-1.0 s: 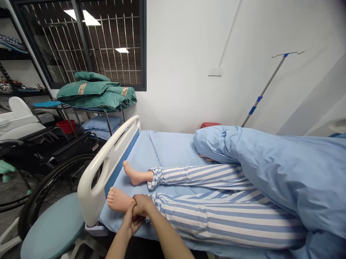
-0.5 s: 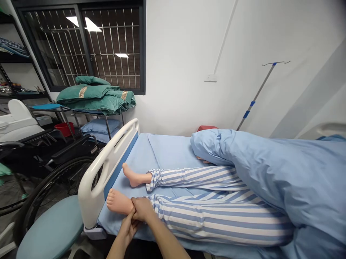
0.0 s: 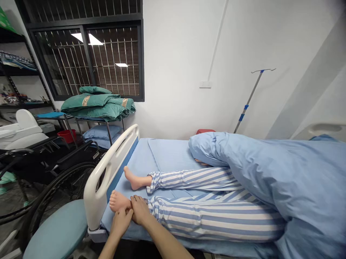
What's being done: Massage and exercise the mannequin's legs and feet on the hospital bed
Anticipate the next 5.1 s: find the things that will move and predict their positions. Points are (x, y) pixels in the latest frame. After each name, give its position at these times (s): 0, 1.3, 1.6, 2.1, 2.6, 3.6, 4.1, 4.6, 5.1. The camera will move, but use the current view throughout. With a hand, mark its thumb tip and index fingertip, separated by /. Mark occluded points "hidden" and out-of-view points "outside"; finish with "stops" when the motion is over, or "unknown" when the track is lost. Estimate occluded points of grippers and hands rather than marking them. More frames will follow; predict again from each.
left hand: (131, 209)/(131, 211) (130, 168)/(131, 170) (127, 169)/(126, 170) (130, 171)/(129, 173) (131, 168)/(131, 168) unknown
right hand: (130, 211)/(131, 199) (134, 189)/(139, 179) (134, 190)/(138, 180) (134, 189)/(139, 180) (134, 189)/(139, 180) (134, 189)/(138, 180) (135, 189)/(139, 180) (136, 184)/(138, 179) unknown

